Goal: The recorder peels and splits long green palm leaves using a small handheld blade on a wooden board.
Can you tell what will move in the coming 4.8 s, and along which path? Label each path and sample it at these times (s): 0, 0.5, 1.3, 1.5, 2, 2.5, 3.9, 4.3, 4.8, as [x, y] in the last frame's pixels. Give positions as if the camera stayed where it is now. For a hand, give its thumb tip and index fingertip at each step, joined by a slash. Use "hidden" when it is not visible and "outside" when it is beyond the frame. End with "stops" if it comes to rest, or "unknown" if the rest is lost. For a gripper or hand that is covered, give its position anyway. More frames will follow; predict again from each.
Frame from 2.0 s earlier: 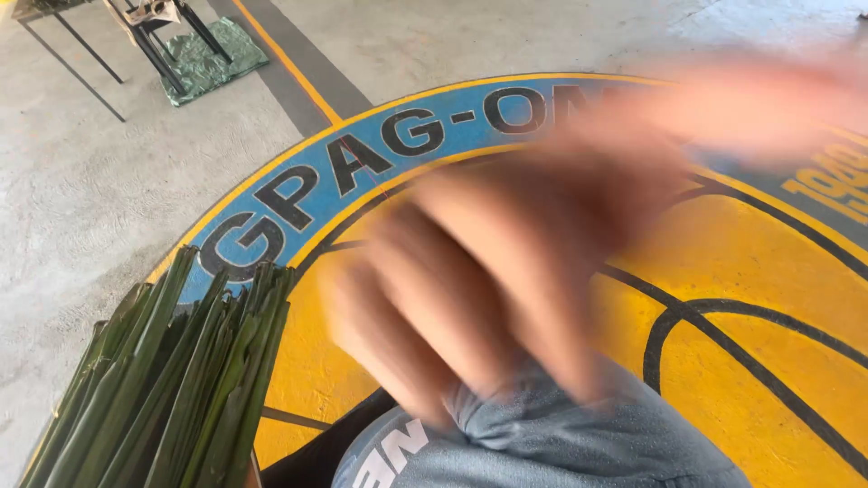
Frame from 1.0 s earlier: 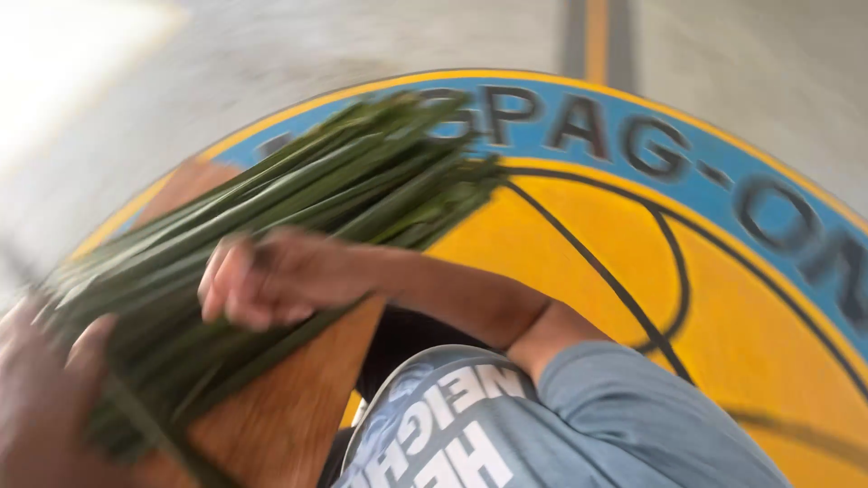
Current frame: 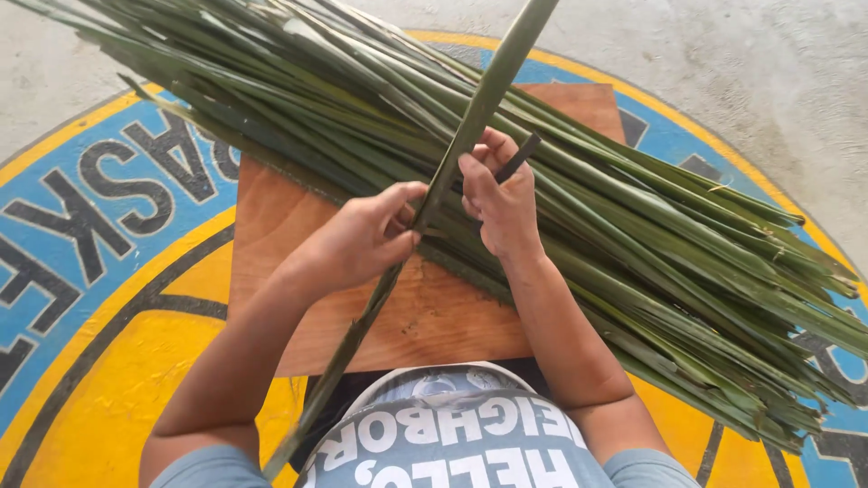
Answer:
long green palm leaf: [423, 224] [395, 244] [390, 246] [383, 249] [384, 247] [372, 257] [378, 278] [371, 285] [371, 287]
small black blade: [510, 165] [453, 230] [436, 208] [431, 215] [442, 217] [439, 237] [457, 224] [450, 229] [460, 225]
left hand: [418, 234]/[429, 189] [382, 257]/[395, 241] [388, 239]/[406, 228] [385, 243]/[396, 222] [383, 258]/[394, 215] [364, 235]/[361, 190] [380, 267]/[381, 197] [383, 252]/[379, 201] [385, 247]/[385, 224]
right hand: [468, 160]/[471, 132] [431, 212]/[412, 196] [396, 223]/[390, 184] [391, 229]/[392, 193] [410, 211]/[412, 182] [404, 236]/[409, 213] [417, 218]/[420, 219] [411, 217]/[417, 214] [417, 216]/[425, 207]

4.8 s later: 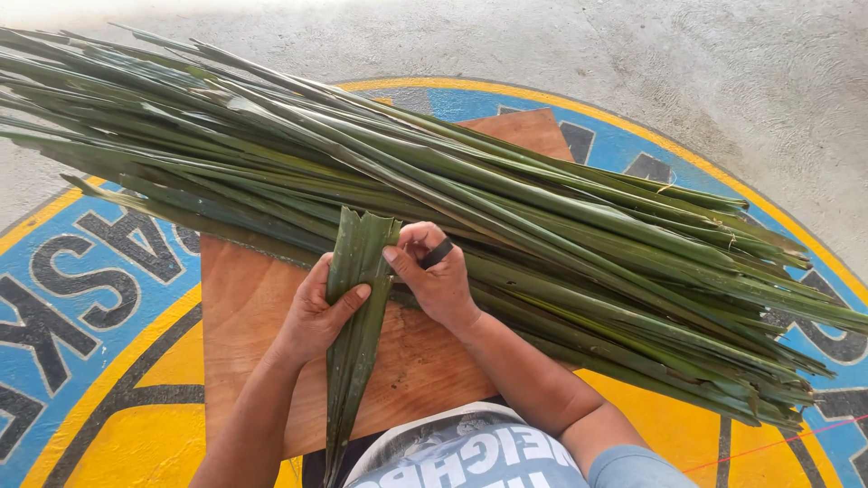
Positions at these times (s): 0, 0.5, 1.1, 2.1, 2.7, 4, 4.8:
long green palm leaf: [355, 329] [359, 337] [357, 338] [358, 308] [359, 317] [346, 313] [350, 328]
small black blade: [433, 256] [437, 254] [429, 256] [405, 277] [421, 288] [385, 277] [408, 296]
left hand: [364, 287]/[361, 265] [374, 298]/[374, 264] [372, 299]/[372, 260] [367, 254]/[365, 235] [382, 284]/[372, 244] [367, 286]/[358, 241] [364, 281]/[380, 264]
right hand: [390, 253]/[396, 244] [394, 255]/[399, 210] [392, 259]/[392, 216] [401, 259]/[376, 239] [409, 269]/[384, 254] [395, 289]/[374, 264] [401, 282]/[378, 246]

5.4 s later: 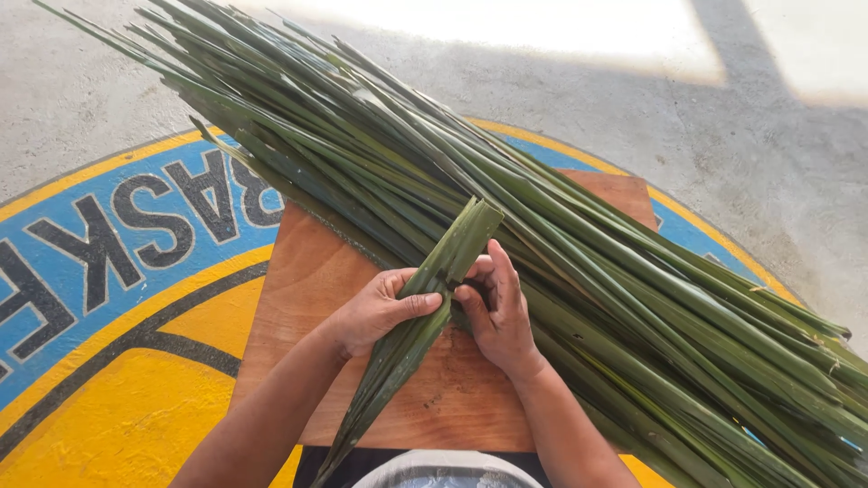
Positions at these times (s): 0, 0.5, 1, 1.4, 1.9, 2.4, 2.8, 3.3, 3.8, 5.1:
long green palm leaf: [407, 332] [390, 349] [362, 327] [347, 320] [399, 368] [410, 353] [395, 348] [395, 338] stops
small black blade: [481, 291] hidden hidden hidden [511, 287] [491, 298] [469, 329] [470, 332] [466, 328] hidden
short palm leaf offcut: hidden hidden [457, 308] [402, 330] stops
left hand: [436, 299]/[449, 293] [429, 322]/[436, 321] [393, 277]/[406, 260] [363, 267]/[382, 206] [444, 318]/[447, 257] [444, 304]/[451, 287] [429, 280]/[425, 277] [431, 282]/[432, 284] [433, 288]/[437, 293] [433, 274]/[440, 289]
right hand: [461, 294]/[480, 248] [485, 276]/[485, 250] [483, 276]/[477, 255] [448, 302]/[443, 256] [484, 276]/[474, 259] [496, 267]/[477, 235] [460, 288]/[433, 264] [454, 290]/[431, 273] [453, 300]/[429, 277] [449, 285]/[439, 261]

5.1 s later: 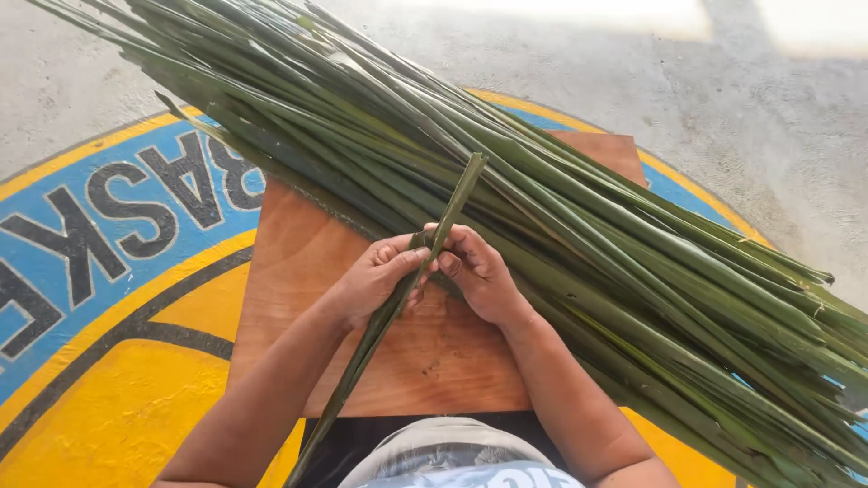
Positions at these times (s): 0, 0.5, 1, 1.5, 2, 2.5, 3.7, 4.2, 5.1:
long green palm leaf: [385, 314] [390, 327] [365, 328] [349, 310] [365, 326] [366, 316] [355, 367] [370, 339] [394, 312]
small black blade: hidden hidden [495, 261] [464, 246] [432, 230] [444, 223] [462, 252] [501, 236] [478, 239]
short palm leaf offcut: hidden hidden [457, 218] [434, 261] [434, 261] [434, 261] [434, 261] [434, 261] hidden
left hand: [423, 248]/[432, 262] [432, 276]/[441, 291] [410, 272]/[417, 278] [379, 208]/[379, 191] [410, 228]/[422, 233] [417, 244]/[424, 258] [426, 257]/[420, 257] [421, 257]/[418, 258] [424, 266]/[422, 253]
right hand: [440, 258]/[429, 234] [455, 249]/[446, 217] [491, 224]/[493, 189] [436, 271]/[444, 225] [439, 242]/[428, 209] [452, 232]/[440, 210] [454, 236]/[446, 217] [505, 208]/[494, 187] [437, 240]/[433, 240]

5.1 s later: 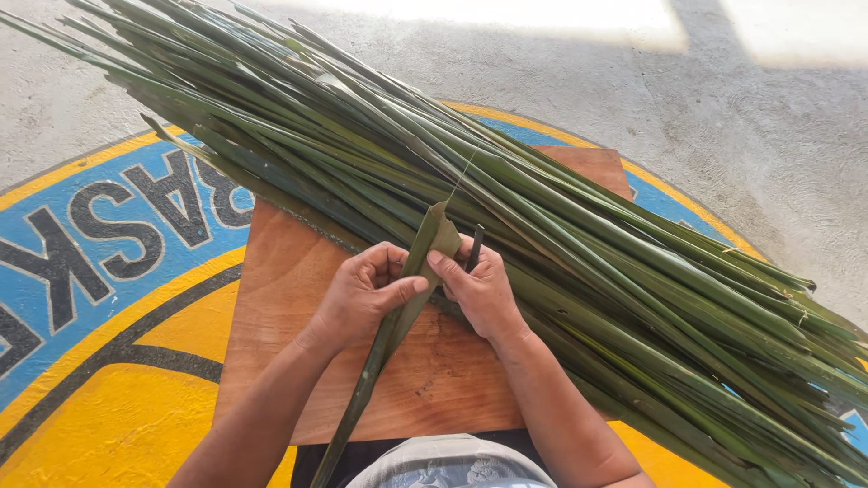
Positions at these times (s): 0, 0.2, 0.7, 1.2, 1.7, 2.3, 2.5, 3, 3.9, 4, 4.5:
long green palm leaf: [389, 329] [389, 326] [411, 328] [393, 330] [391, 330] [382, 325] [382, 326] [411, 336] [431, 311] [432, 309] [415, 312]
small black blade: [473, 255] [479, 250] [481, 252] [486, 254] [482, 253] [456, 301] [459, 301] [490, 256] [485, 265] stops
left hand: [420, 282]/[417, 269] [412, 271]/[420, 269] [421, 282]/[440, 274] [416, 281]/[422, 254] [417, 274]/[423, 254] [410, 266]/[412, 244] [410, 267]/[412, 241] [436, 317]/[448, 282] [434, 310]/[452, 281] [433, 308]/[452, 279] [429, 295]/[443, 275]
right hand: [432, 256]/[428, 256] [439, 252]/[434, 254] [447, 254]/[435, 249] [449, 247]/[447, 242] [446, 248]/[444, 241] [438, 264]/[421, 243] [445, 258]/[425, 247] [457, 254]/[461, 245] [448, 264]/[451, 255] [451, 261]/[454, 253] [455, 258]/[459, 250]

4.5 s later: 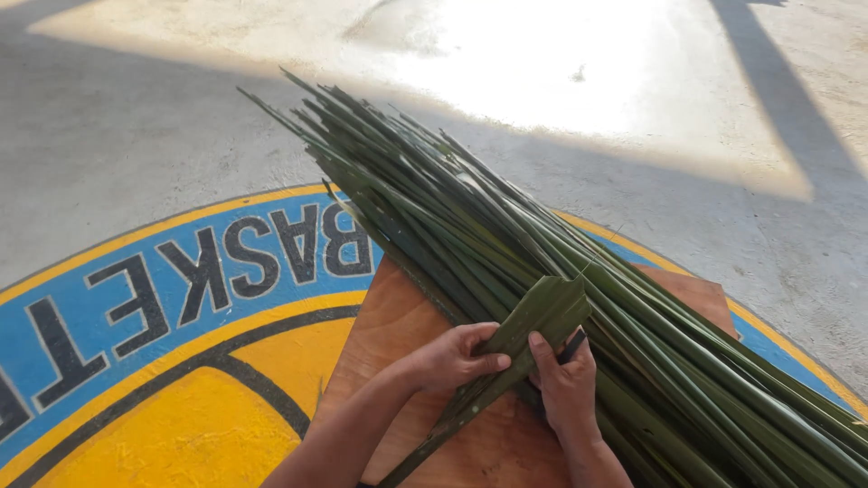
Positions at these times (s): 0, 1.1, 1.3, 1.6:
small black blade: [568, 351] [540, 360] stops
left hand: [509, 362]/[523, 347] [500, 327]/[506, 315] [502, 334]/[506, 318] [502, 336]/[506, 311]
right hand: [539, 334]/[543, 327] [511, 345]/[517, 326] [511, 345]/[517, 331] [518, 343]/[516, 331]

